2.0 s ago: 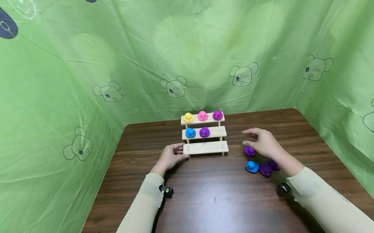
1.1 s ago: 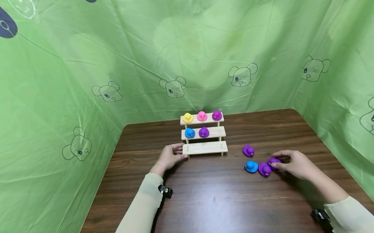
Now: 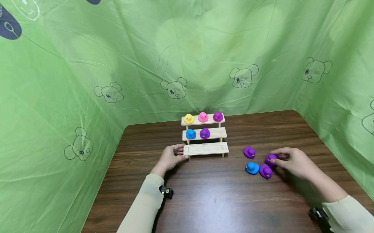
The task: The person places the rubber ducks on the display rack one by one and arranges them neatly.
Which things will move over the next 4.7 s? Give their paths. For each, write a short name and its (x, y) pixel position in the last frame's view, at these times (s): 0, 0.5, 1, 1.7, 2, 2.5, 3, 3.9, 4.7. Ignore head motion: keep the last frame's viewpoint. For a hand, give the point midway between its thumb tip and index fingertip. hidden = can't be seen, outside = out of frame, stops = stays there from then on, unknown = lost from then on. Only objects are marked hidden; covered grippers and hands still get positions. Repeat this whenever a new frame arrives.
purple rubber duck: (271, 160) (256, 145) (236, 135) (220, 132) stops
right hand: (271, 158) (255, 145) (236, 135) (219, 131) (218, 131) (218, 131) (225, 130) (248, 150) (251, 152)

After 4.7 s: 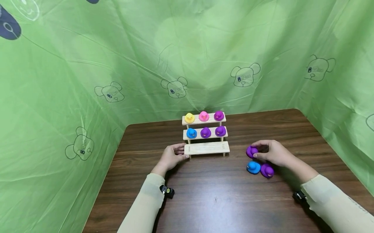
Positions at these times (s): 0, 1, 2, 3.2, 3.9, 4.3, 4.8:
purple rubber duck: (252, 151) (223, 147) (194, 150) stops
right hand: (253, 151) (223, 147) (191, 150) (190, 149) (200, 150) (213, 151) (234, 155)

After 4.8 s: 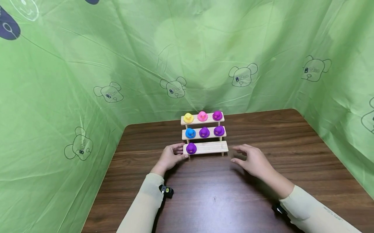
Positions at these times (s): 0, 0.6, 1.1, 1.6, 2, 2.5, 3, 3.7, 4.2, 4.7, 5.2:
blue rubber duck: (252, 166) (252, 166) (253, 167) (251, 164) (245, 162) (233, 156) (220, 151) (206, 148) stops
right hand: (233, 154) (247, 167) (250, 169) (250, 164) (245, 161) (232, 156) (219, 151) (204, 148) stops

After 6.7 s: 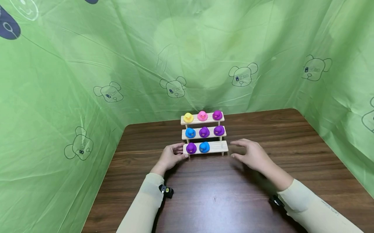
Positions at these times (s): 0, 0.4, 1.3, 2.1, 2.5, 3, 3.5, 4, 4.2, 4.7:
purple rubber duck: (266, 169) (266, 169) (266, 170) (266, 171) (264, 170) (256, 162) (247, 157) (239, 152) (236, 150) (229, 147)
right hand: (232, 149) (248, 155) (263, 170) (265, 172) (264, 170) (256, 163) (247, 158) (239, 153) (236, 151) (229, 148)

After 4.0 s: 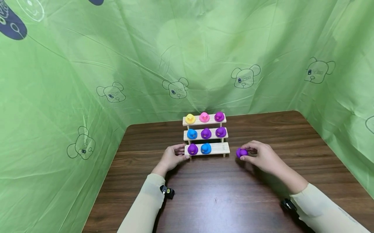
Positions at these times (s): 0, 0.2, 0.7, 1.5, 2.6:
purple rubber duck: (241, 153) (238, 151) (231, 149) (223, 148) (222, 148)
right hand: (241, 155) (238, 152) (230, 149) (222, 148) (221, 148)

